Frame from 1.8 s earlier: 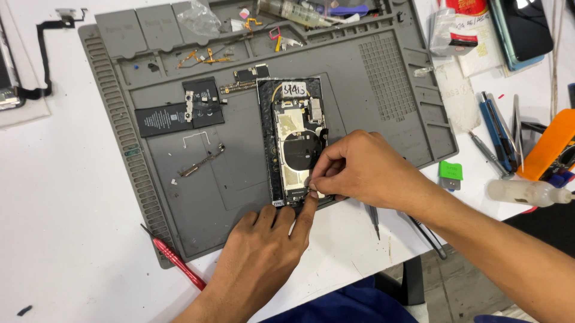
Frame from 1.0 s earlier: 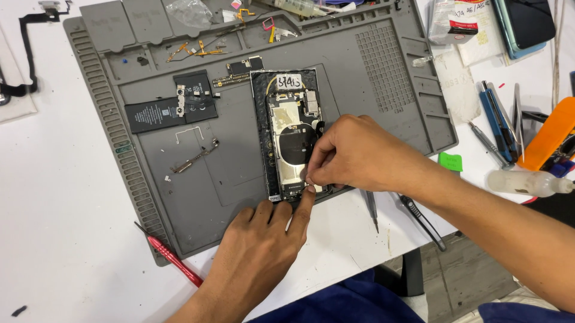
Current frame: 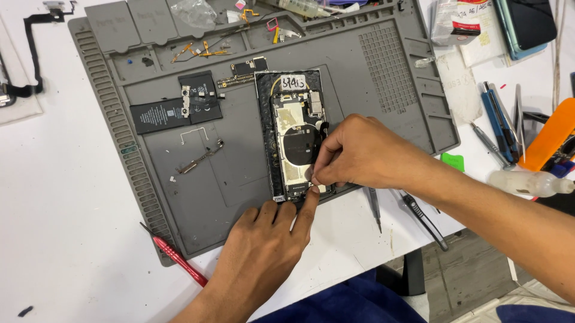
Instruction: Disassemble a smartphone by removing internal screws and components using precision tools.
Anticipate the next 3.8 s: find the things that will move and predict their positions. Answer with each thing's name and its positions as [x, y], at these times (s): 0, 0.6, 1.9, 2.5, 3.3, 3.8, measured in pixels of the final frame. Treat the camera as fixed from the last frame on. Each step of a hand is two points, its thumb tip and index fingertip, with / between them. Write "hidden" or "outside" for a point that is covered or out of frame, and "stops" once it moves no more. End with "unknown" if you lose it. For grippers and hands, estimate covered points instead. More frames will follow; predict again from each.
left hand: [288, 220]/[312, 191] [299, 221]/[314, 191] [180, 177]/[177, 182] [151, 184]/[153, 185] [290, 167]/[282, 184] [289, 166]/[281, 183]
right hand: [323, 178]/[316, 183] [323, 179]/[317, 186] [355, 171]/[356, 169] [398, 167]/[401, 165] [365, 199]/[365, 196] [364, 192]/[363, 188]

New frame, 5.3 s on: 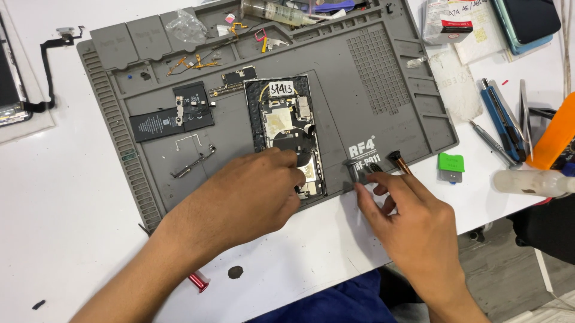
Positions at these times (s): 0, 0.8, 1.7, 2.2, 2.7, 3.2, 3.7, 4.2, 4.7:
silver precision screwdriver: [355, 178] [389, 177] [450, 76] [433, 177] [413, 210] [414, 210] [408, 216] [379, 209] [332, 189]
left hand: [289, 192]/[286, 197] [285, 198]/[290, 194] [278, 205]/[283, 197] [316, 208]/[316, 193] [325, 216]/[326, 211] [329, 216]/[328, 213] [325, 209]/[323, 209] [322, 214]/[320, 190] [304, 214]/[313, 186]
right hand: [360, 187]/[372, 178] [387, 191]/[432, 127] [441, 83]/[492, 51] [417, 192]/[506, 159] [399, 219]/[486, 197] [398, 220]/[489, 199] [390, 230]/[476, 217] [365, 218]/[431, 209] [326, 196]/[348, 185]

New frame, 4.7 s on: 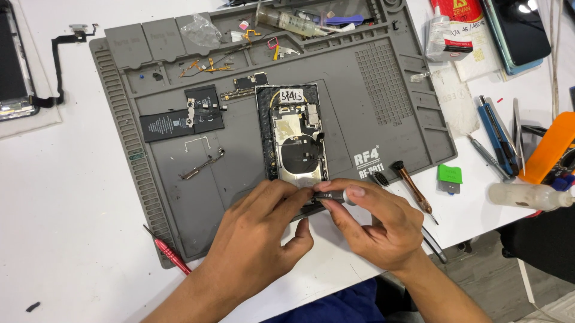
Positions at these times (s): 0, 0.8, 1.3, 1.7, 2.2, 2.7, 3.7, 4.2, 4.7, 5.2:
silver precision screwdriver: [332, 195] [328, 194] [319, 198] [315, 203] [315, 204] [316, 200] [322, 202] [322, 200] [322, 199] [368, 191]
left hand: [303, 219]/[312, 191] [286, 216]/[305, 189] [286, 218]/[302, 188] [292, 212]/[297, 195] [299, 208]/[301, 188] [299, 207]/[300, 186] [302, 206]/[301, 185] [301, 208]/[301, 189] [299, 206]/[301, 188] [298, 210]/[295, 193]
right hand: [325, 201]/[349, 192] [326, 205]/[345, 192] [316, 207]/[331, 196] [328, 208]/[329, 198] [326, 209]/[328, 199] [324, 203]/[326, 194] [336, 204]/[335, 198] [319, 207]/[336, 191] [327, 202]/[341, 187] [359, 200]/[412, 171]

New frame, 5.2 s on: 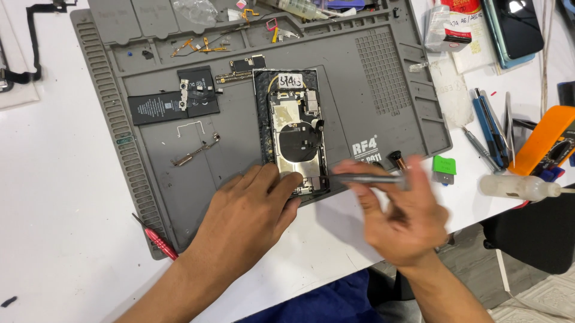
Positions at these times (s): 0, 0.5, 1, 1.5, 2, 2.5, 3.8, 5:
silver precision screwdriver: [368, 179] [434, 181] [426, 175] [429, 184] stops
thin metal bracket with flex cable: [196, 151] [196, 151] [196, 151] [196, 151] [198, 162] [278, 189] [316, 209] [309, 202]
left hand: [295, 199]/[292, 181] [295, 198]/[298, 181] [300, 203]/[298, 184] [167, 183]/[165, 164] [171, 172]/[167, 181] [251, 195]/[251, 191] [290, 213]/[289, 209] [283, 206]/[285, 202]
right hand: [359, 189]/[415, 158] [439, 195]/[440, 173] [434, 195]/[434, 173] [319, 174]/[316, 166] [225, 154]/[224, 145] [307, 192]/[308, 185] [349, 215]/[346, 212] [335, 202]/[330, 197]

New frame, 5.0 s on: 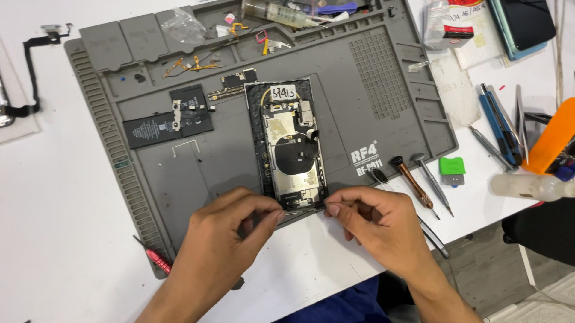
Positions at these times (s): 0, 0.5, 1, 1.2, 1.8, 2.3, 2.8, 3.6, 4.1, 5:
silver precision screwdriver: [435, 184] [435, 184] [435, 184] [435, 184] [435, 184] [435, 184] [435, 184] [435, 184] [435, 184] [444, 164]
copper screwdriver with black cap: [415, 185] [415, 185] [415, 185] [415, 185] [415, 185] [415, 185] [415, 185] [415, 185] [415, 185] [453, 177]
black-handled cleaning brush: [420, 223] [420, 223] [420, 223] [420, 223] [420, 223] [420, 223] [420, 211] [448, 203] [493, 152] [477, 157]
thin metal bracket with flex cable: [304, 212] [294, 204] [288, 206] [289, 207] [290, 211] [290, 213] [290, 209] [288, 209] [289, 209] [294, 210]
right hand: [332, 209]/[327, 205] [532, 177]/[544, 162] outside [514, 188]/[517, 181] [512, 184]/outside [504, 223]/[527, 220] [409, 217]/[443, 194] [436, 208]/[453, 203] [479, 159]/[494, 156] [450, 178]/[458, 174]

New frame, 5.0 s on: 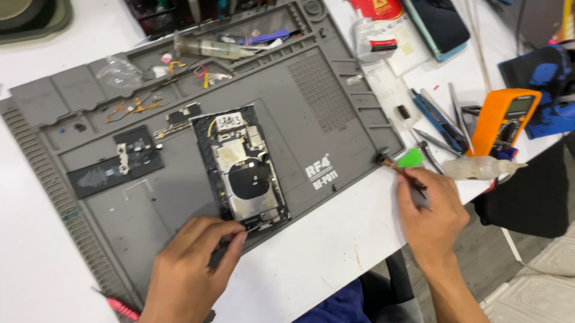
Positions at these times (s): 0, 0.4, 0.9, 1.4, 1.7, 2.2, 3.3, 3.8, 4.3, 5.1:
silver precision screwdriver: [395, 163] [391, 180] stops
red precision screwdriver: [124, 310] [124, 310] outside [387, 179] [325, 197] [286, 198] [291, 200] stops
copper screwdriver with black cap: [404, 174] [381, 187] stops
thin metal bracket with flex cable: [260, 227] [231, 217] [171, 207] [264, 230] stops
left hand: [239, 234]/[239, 231] [210, 227]/[213, 224] [150, 229]/[144, 229] [251, 236]/[249, 242] [253, 241]/[249, 243] [250, 243]/[247, 246] stops
right hand: [405, 175]/[411, 170] [316, 239]/[321, 232] [235, 314]/[231, 309] [400, 193]/[409, 176] [337, 200]/[346, 190] [292, 205]/[292, 190] [296, 205]/[295, 191] [297, 207]/[299, 195] stops

